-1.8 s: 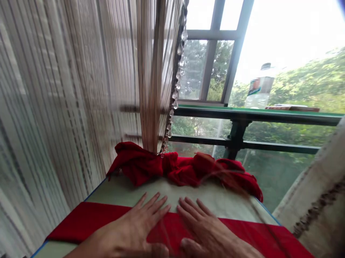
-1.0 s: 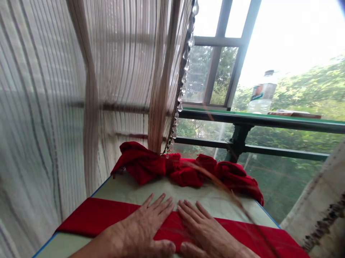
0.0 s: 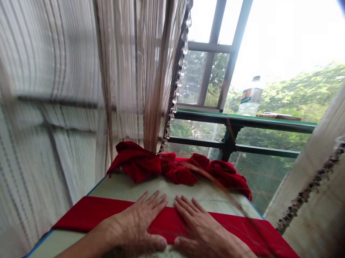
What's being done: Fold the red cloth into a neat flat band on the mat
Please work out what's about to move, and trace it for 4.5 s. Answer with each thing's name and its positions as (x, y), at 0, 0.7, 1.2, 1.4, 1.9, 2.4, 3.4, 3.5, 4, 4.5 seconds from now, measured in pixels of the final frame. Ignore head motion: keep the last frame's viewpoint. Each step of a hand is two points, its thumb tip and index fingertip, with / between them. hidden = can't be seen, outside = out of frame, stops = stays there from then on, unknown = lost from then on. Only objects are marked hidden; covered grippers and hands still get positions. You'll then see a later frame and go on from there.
left hand: (169, 251)/(170, 202) (169, 250)/(170, 202) (169, 243)/(171, 201) (166, 248)/(169, 201) (170, 244)/(171, 202) (172, 249)/(173, 201) (168, 251)/(170, 204) (167, 252)/(170, 203) (167, 247)/(171, 203) (169, 246)/(171, 202)
right hand: (174, 249)/(173, 203) (173, 246)/(171, 202) (172, 242)/(171, 203) (174, 247)/(172, 202) (171, 244)/(170, 202) (172, 237)/(171, 201) (175, 241)/(173, 202) (175, 239)/(173, 201) (171, 246)/(170, 203) (172, 244)/(170, 203)

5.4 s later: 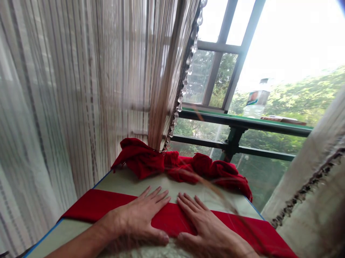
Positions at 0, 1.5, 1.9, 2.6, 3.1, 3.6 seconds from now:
left hand: (168, 246)/(171, 199) (168, 218)/(173, 209) (163, 205)/(169, 205) (176, 230)/(178, 200) (166, 236)/(170, 196) (171, 239)/(173, 199)
right hand: (177, 241)/(175, 198) (174, 232)/(172, 202) (169, 236)/(168, 203) (173, 236)/(175, 199) (174, 234)/(175, 200) (173, 239)/(173, 201)

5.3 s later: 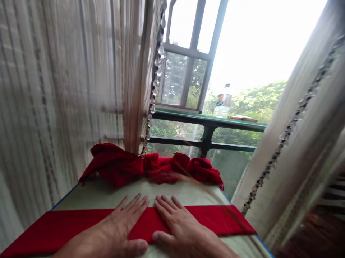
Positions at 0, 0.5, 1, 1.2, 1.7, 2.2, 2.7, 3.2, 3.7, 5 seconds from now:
red cloth folded into a long band: (149, 224) (165, 221) (160, 220) (158, 222) (137, 226) (144, 225) (149, 220) (146, 227) (150, 224) (147, 226)
left hand: (143, 248)/(149, 205) (146, 239)/(148, 202) (143, 238)/(150, 203) (139, 243)/(151, 205) (137, 212)/(143, 194) (138, 215)/(143, 195) (156, 239)/(158, 202) (143, 218)/(145, 195) (153, 236)/(157, 202) (78, 209)/(87, 192)
right hand: (152, 242)/(152, 202) (197, 225)/(191, 199) (211, 215)/(203, 197) (198, 208)/(192, 192) (143, 240)/(139, 204) (153, 235)/(151, 204) (152, 236)/(150, 203) (153, 237)/(153, 205) (153, 241)/(152, 205) (152, 244)/(151, 208)

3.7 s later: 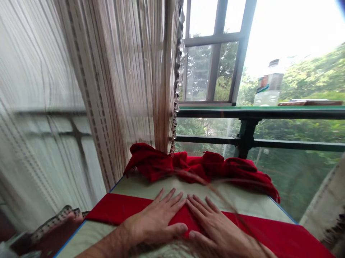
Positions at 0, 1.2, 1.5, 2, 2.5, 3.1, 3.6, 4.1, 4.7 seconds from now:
red cloth folded into a long band: (184, 220) (181, 221) (182, 221) (183, 220) (186, 220) (189, 215) (193, 220) (194, 220) (187, 222)
left hand: (188, 232)/(190, 200) (126, 194)/(131, 182) (149, 203)/(152, 188) unknown
right hand: (188, 237)/(184, 201) (187, 240)/(183, 204) (187, 241)/(183, 204) (189, 241)/(184, 204) (190, 243)/(186, 202) (192, 231)/(187, 199) (198, 229)/(194, 196) (208, 240)/(196, 202) (207, 242)/(198, 201)

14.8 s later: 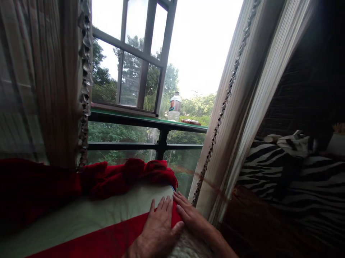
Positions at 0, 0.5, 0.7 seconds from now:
red cloth folded into a long band: (113, 239) outside outside
left hand: (183, 223)/(176, 201) (148, 244)/(147, 210) (126, 248)/(134, 217)
right hand: (175, 207)/(171, 195) (159, 207)/(156, 192) (154, 213)/(151, 199)

